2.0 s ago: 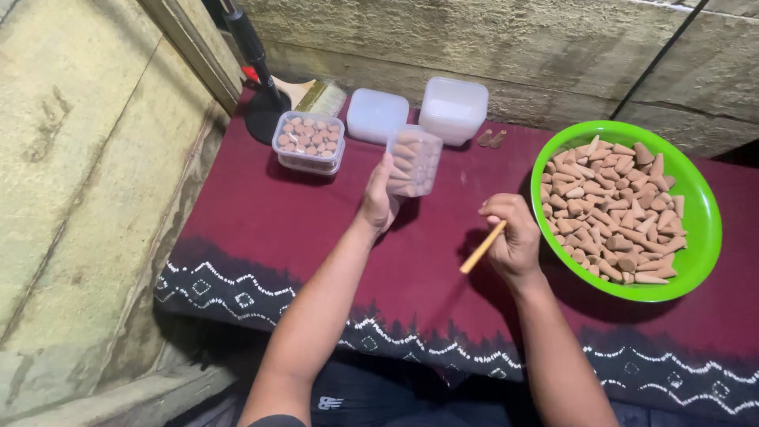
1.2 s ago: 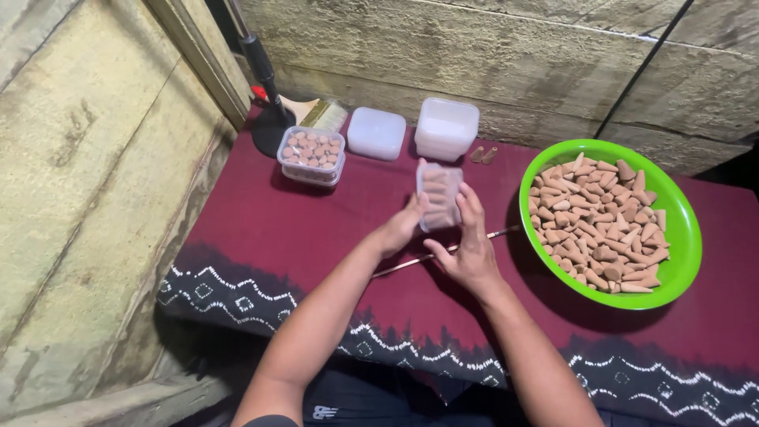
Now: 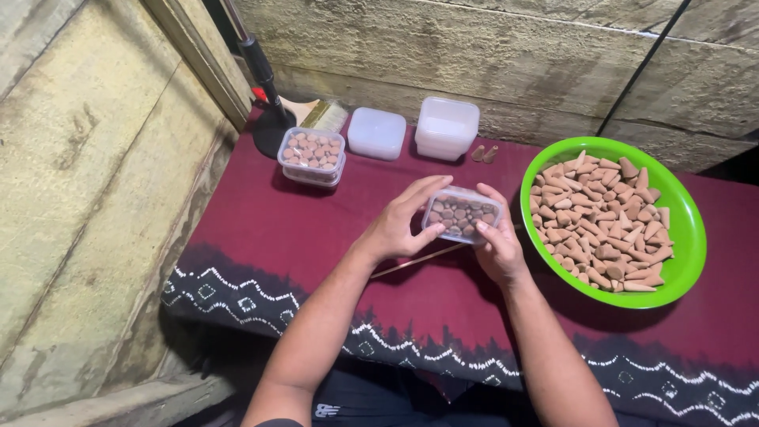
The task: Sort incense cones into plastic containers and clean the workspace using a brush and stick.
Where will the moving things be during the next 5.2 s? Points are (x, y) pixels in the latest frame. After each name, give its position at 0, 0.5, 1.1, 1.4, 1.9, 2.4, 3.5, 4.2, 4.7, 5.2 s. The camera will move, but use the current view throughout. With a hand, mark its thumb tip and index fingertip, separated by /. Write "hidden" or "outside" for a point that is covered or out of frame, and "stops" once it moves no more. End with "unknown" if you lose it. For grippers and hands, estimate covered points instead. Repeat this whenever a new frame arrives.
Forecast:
clear plastic container filled with incense cones: (463, 216) (460, 213) (464, 224) (453, 211) (396, 189) (299, 179) (295, 212) stops
wide paintbrush with red-tipped handle: (310, 113) (310, 113) (310, 113) (310, 113) (310, 113) (310, 113) (310, 113) (296, 109) (298, 101) (357, 66)
left hand: (444, 231)/(450, 180) (443, 221)/(447, 173) (446, 220)/(439, 203) (444, 209)/(442, 175) (374, 196)/(366, 191) (284, 193)/(269, 178) (248, 227)/(248, 210) (251, 224)/(254, 216) (253, 226)/(255, 218) (286, 239)/(257, 201)
right hand: (482, 224)/(484, 186) (498, 219)/(482, 181) (481, 214)/(495, 181) (469, 221)/(484, 183) (424, 198)/(425, 174) (336, 185)/(327, 169) (329, 113)/(327, 110) (290, 119)/(296, 107) (294, 112)/(299, 102) (366, 72)/(371, 41)

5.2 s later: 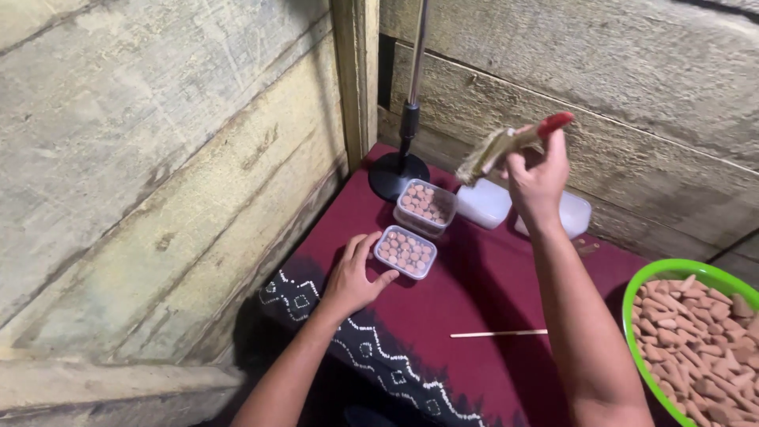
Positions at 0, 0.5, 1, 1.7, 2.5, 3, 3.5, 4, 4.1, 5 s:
clear plastic container filled with incense cones: (404, 253) (412, 256) (421, 223) (436, 194) stops
thin long wooden paintbrush: (530, 332) (530, 332) (530, 332) (530, 332) (427, 251) (346, 205) (322, 207) (314, 207) stops
wide paintbrush with red-tipped handle: (505, 145) (550, 282) (558, 305) (573, 302) (582, 296) (505, 242) (500, 259) (508, 247) (488, 259) (504, 248)
left hand: (396, 274)/(379, 233) (431, 286)/(408, 241) (435, 249)/(422, 220) (463, 262)/(461, 251) (357, 290)/(364, 284) (339, 259)/(309, 237) (315, 263)/(294, 249) (310, 263)/(298, 245) stops
right hand: (515, 152)/(530, 130) (550, 294)/(559, 292) (557, 316)/(561, 305) (575, 313)/(584, 307) (592, 313)/(608, 314) (509, 255)/(519, 249) (505, 276)/(505, 266) (509, 261)/(511, 254) (492, 275)/(492, 266) (493, 268)/(494, 256)

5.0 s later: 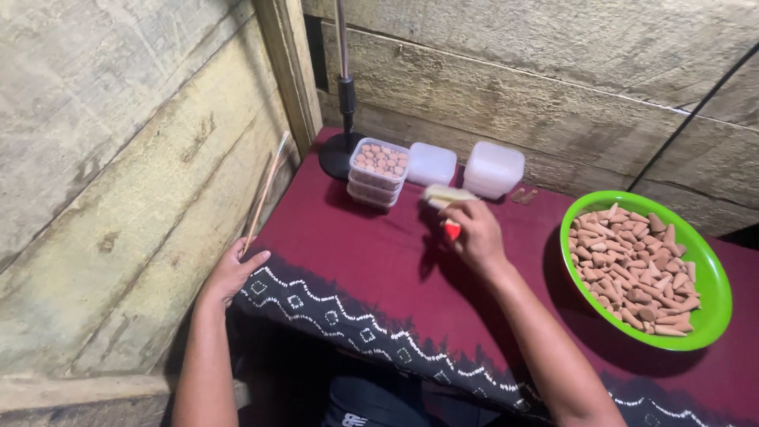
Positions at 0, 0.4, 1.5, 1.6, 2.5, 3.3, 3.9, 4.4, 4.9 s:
wide paintbrush with red-tipped handle: (449, 205) (469, 201) (485, 213) (461, 234) (399, 226) (427, 205) (386, 272) (424, 271) (396, 282)
left hand: (271, 253)/(259, 238) (269, 253)/(259, 238) (263, 256)/(258, 244) (252, 259)/(249, 248) (254, 260)/(251, 248) (252, 262)/(252, 250) stops
right hand: (443, 226)/(442, 214) (460, 219)/(460, 211) (483, 226)/(487, 220) (453, 247)/(454, 245) (403, 250)/(398, 236) (426, 226)/(418, 220) (388, 294)/(380, 289) (421, 294)/(417, 284) (394, 306)/(392, 293)

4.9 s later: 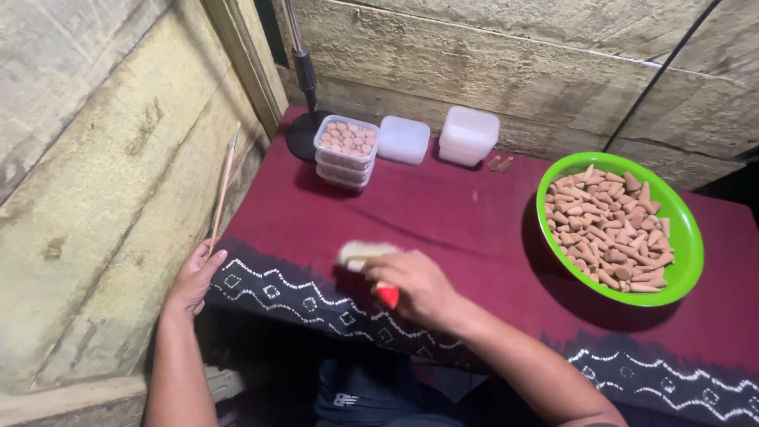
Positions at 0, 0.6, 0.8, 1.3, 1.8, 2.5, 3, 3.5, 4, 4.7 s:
thin long wooden paintbrush: (223, 187) (204, 183) (204, 179) (426, 228) (506, 238) (516, 239) (508, 243) (496, 240) stops
wide paintbrush with red-tipped handle: (372, 266) (448, 214) (425, 232) (430, 231) (430, 234) (479, 217) (241, 227) (335, 215) (287, 229) (240, 272)
left hand: (224, 254)/(223, 240) (200, 247)/(203, 237) (208, 256)/(213, 237) (395, 303)/(391, 275) (414, 279)/(399, 241) (475, 229)/(477, 214) (235, 221)/(231, 224) (328, 206)/(328, 202) (279, 223)/(279, 214) (231, 261)/(228, 279)
right hand: (371, 291)/(369, 277) (435, 240)/(430, 228) (406, 259)/(395, 247) (437, 282)/(417, 262) (494, 245)/(490, 240) (505, 250)/(499, 243) (497, 258)/(492, 249) (487, 255)/(483, 243) stops

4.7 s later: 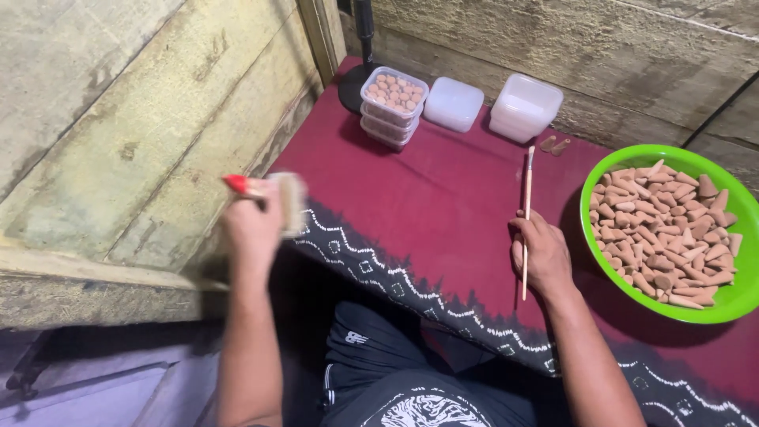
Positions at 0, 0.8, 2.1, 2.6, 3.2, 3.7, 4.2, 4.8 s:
thin long wooden paintbrush: (527, 222) (526, 221) (524, 221) (456, 250) (443, 265) stops
wide paintbrush with red-tipped handle: (273, 200) (378, 260) (232, 255) (356, 176) (312, 189) (256, 153) (314, 123) (299, 81)
left hand: (266, 190)/(263, 207) (378, 250)/(376, 248) (226, 243)/(216, 259) (351, 168)/(350, 167) (309, 174)/(300, 189) (249, 136)/(243, 141) (312, 107)/(306, 115) (294, 63)/(294, 76)
right hand: (516, 238)/(512, 223) (515, 238)/(512, 223) (512, 239)/(508, 222) (446, 275)/(444, 256) (436, 283)/(431, 274) (436, 288)/(428, 277) (437, 287)/(428, 276) (440, 284)/(431, 281)

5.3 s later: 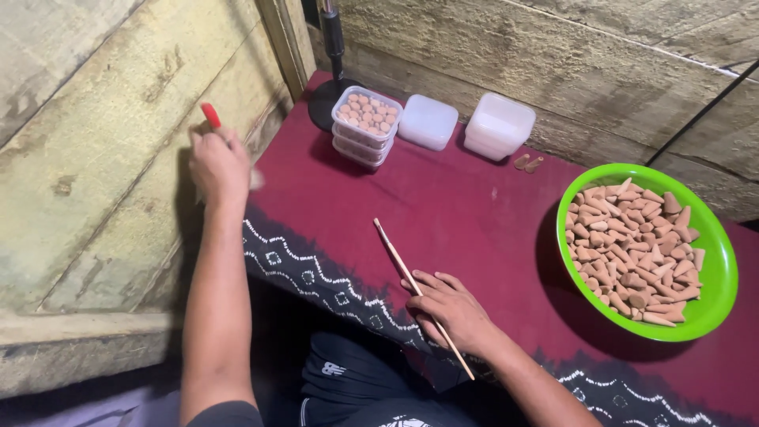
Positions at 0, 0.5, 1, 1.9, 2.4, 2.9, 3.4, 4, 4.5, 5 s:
thin long wooden paintbrush: (422, 298) (421, 298) (421, 298) (420, 298) (421, 296) (427, 307) (486, 215) (447, 181) stops
wide paintbrush with red-tipped handle: (232, 157) (221, 198) (265, 230) (263, 256) (315, 259) (210, 240) (324, 225) (379, 253) (405, 251) (586, 352)
left hand: (223, 128)/(228, 148) (212, 183)/(210, 193) (253, 217)/(255, 213) (258, 237)/(254, 249) (314, 245)/(312, 243) (198, 228)/(199, 230) (313, 208)/(306, 197) (375, 231)/(376, 219) (360, 235)/(359, 215) (355, 253)/(361, 223)
right hand: (423, 315)/(411, 311) (418, 318)/(409, 307) (417, 318)/(409, 306) (416, 319)/(407, 307) (416, 313)/(409, 304) (421, 320)/(411, 316) (482, 218)/(486, 217) (420, 228)/(417, 213) (393, 263)/(406, 251) (576, 346)/(601, 346)

